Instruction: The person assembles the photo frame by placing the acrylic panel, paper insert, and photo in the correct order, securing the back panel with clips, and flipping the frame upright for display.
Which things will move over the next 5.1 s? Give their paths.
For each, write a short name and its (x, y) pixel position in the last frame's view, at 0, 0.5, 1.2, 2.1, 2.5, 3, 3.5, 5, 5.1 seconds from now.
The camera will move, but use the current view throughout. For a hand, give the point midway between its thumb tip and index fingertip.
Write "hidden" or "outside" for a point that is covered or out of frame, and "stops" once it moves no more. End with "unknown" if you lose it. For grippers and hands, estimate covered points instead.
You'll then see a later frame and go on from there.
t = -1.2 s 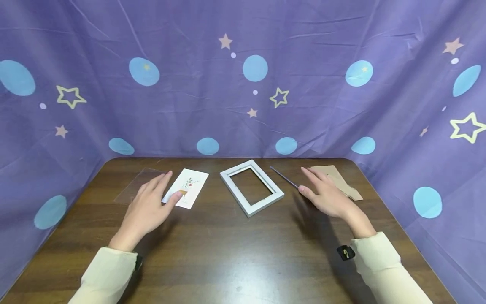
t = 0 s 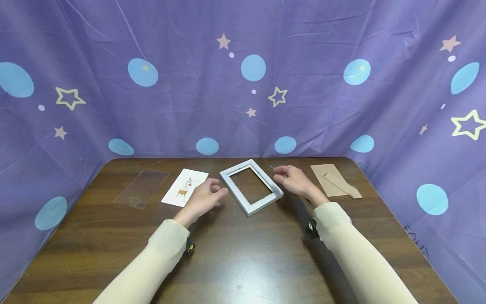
white rectangular photo frame: (251, 187) (251, 187) (251, 188) (250, 190) (250, 191) (251, 193) (251, 196) stops
left hand: (217, 186) (227, 192) (227, 194) (226, 195) (225, 195) (225, 195) (225, 197) stops
right hand: (269, 173) (267, 179) (263, 184) (264, 189) (264, 192) (265, 195) (265, 200) (265, 205) (265, 205)

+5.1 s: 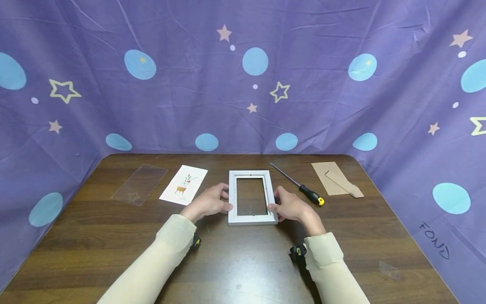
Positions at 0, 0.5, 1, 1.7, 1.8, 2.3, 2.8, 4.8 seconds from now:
left hand: (225, 198) (224, 197) (195, 177) (149, 171) (146, 172) (134, 182) (133, 186) unknown

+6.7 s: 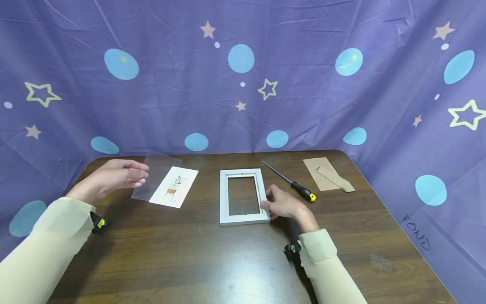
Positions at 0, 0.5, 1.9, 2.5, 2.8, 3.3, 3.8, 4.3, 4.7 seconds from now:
clear acrylic panel: (158, 179) (181, 179) (229, 188) (241, 194) stops
left hand: (141, 171) (163, 175) (211, 184) (221, 185) (222, 186) stops

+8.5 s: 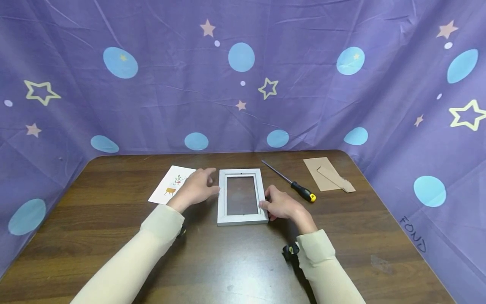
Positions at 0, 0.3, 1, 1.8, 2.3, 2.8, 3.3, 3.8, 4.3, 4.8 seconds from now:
white photo with deer illustration: (173, 186) (173, 186) (174, 185) (178, 186) (180, 185) (180, 185) (181, 185) (179, 184) (188, 174) (187, 179)
left hand: (211, 178) (193, 175) (177, 184) (180, 185) (181, 186) (181, 189) (183, 184) (181, 187) (176, 179) (179, 168)

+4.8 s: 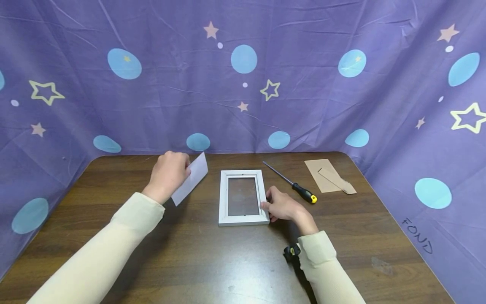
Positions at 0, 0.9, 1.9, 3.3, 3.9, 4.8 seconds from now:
white photo with deer illustration: (189, 179) (204, 175) (226, 183) (239, 193) stops
left hand: (181, 168) (189, 165) (210, 178) (220, 188) stops

